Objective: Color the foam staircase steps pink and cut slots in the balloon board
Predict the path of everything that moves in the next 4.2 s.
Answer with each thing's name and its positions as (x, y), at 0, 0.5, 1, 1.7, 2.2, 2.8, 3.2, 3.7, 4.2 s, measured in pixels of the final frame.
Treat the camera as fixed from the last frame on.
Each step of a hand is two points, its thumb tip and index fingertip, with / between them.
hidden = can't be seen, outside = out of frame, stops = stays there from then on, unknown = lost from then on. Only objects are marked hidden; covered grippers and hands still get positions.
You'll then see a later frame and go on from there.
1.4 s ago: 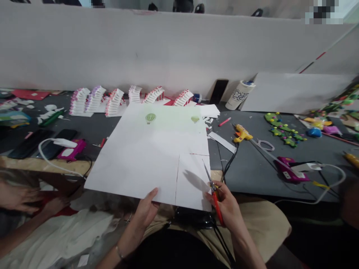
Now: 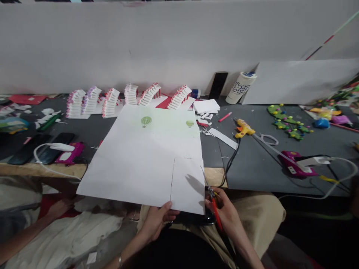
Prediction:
scissors with red and yellow handles: (211, 194) (209, 195) (208, 195) (209, 197) (227, 198) (214, 198) (212, 196) stops
small white foam rectangle: (188, 185) (188, 185) (188, 184) (189, 185) (203, 184) (191, 188) (190, 185) (189, 183) (189, 181)
right hand: (204, 200)/(208, 192) (203, 201)/(207, 194) (201, 202)/(206, 195) (200, 203)/(206, 195) (217, 200)/(221, 194) (204, 206)/(208, 197) (202, 202)/(208, 194) (202, 199)/(207, 192) (202, 197)/(208, 190)

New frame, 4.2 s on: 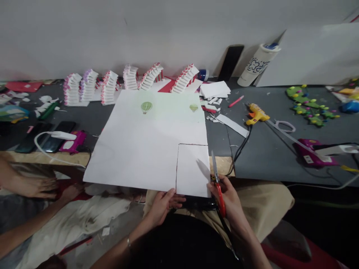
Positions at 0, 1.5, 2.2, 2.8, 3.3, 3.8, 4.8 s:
white foam board with green balloon print: (150, 140) (149, 143) (148, 144) (145, 152) (145, 152) (148, 150) (141, 147)
scissors with red and yellow handles: (217, 182) (213, 180) (212, 178) (212, 184) (211, 184) (214, 186) (247, 125)
small white foam rectangle: (193, 170) (192, 170) (191, 169) (190, 177) (190, 176) (192, 177) (216, 112)
left hand: (177, 188)/(179, 192) (176, 187)/(176, 188) (177, 185)/(175, 184) (179, 195)/(174, 194) (180, 195)/(174, 194) (180, 194)/(175, 194) (158, 232)/(161, 222)
right hand: (207, 185)/(212, 178) (204, 184)/(208, 176) (203, 182)/(207, 176) (203, 192)/(207, 182) (204, 192)/(207, 181) (206, 194)/(209, 183) (234, 118)/(241, 123)

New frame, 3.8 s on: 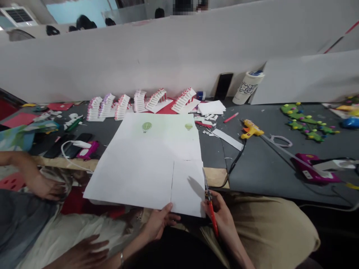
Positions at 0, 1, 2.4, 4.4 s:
white foam board with green balloon print: (149, 158) (143, 156) (144, 167) (157, 172)
scissors with red and yellow handles: (209, 197) (236, 138) (193, 197) (204, 189)
small white foam rectangle: (188, 187) (209, 127) (212, 129) hidden
left hand: (175, 203)/(171, 204) (151, 237)/(155, 231) unknown
right hand: (199, 204)/(205, 194) (224, 132)/(233, 137) (187, 200)/(185, 196) (197, 192)/(193, 187)

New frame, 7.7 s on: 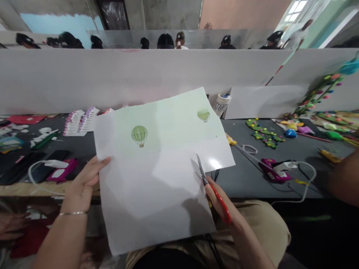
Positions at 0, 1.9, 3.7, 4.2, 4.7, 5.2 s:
white foam board with green balloon print: (158, 170) (162, 182) stops
scissors with red and yellow handles: (206, 181) (205, 198) hidden (206, 191) (203, 187) (202, 187)
left hand: (117, 159)/(114, 157) (170, 119)/(164, 125) (174, 119)/(168, 124) (171, 121)/(165, 127) stops
right hand: (203, 186)/(196, 182) (200, 200)/(195, 198) unknown

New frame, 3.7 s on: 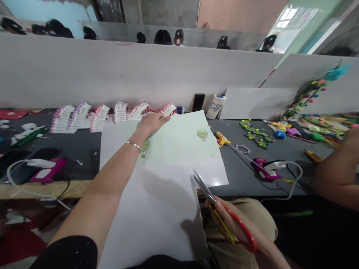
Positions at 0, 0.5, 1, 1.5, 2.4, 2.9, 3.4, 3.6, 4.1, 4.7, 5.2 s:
scissors with red and yellow handles: hidden (201, 190) (198, 186) (197, 186) (198, 187) (199, 186) (202, 188) (202, 187) (197, 175) stops

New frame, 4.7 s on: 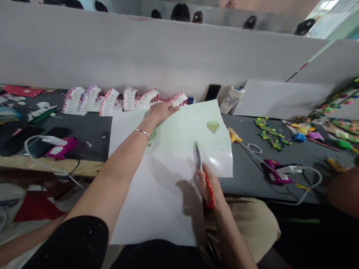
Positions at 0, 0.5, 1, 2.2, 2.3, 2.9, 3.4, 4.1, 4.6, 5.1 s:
scissors with red and yellow handles: (203, 170) (202, 169) (205, 179) (203, 160) (203, 160) (203, 160) (204, 162) (203, 149) (203, 150) (202, 153)
right hand: (198, 170)/(196, 173) (197, 168)/(196, 174) (201, 180)/(198, 181) (199, 160)/(194, 161) (198, 160)/(194, 161) (197, 158)/(196, 164) (200, 163)/(199, 168) (200, 147)/(196, 155) (198, 149)/(197, 155) (196, 149)/(199, 158)

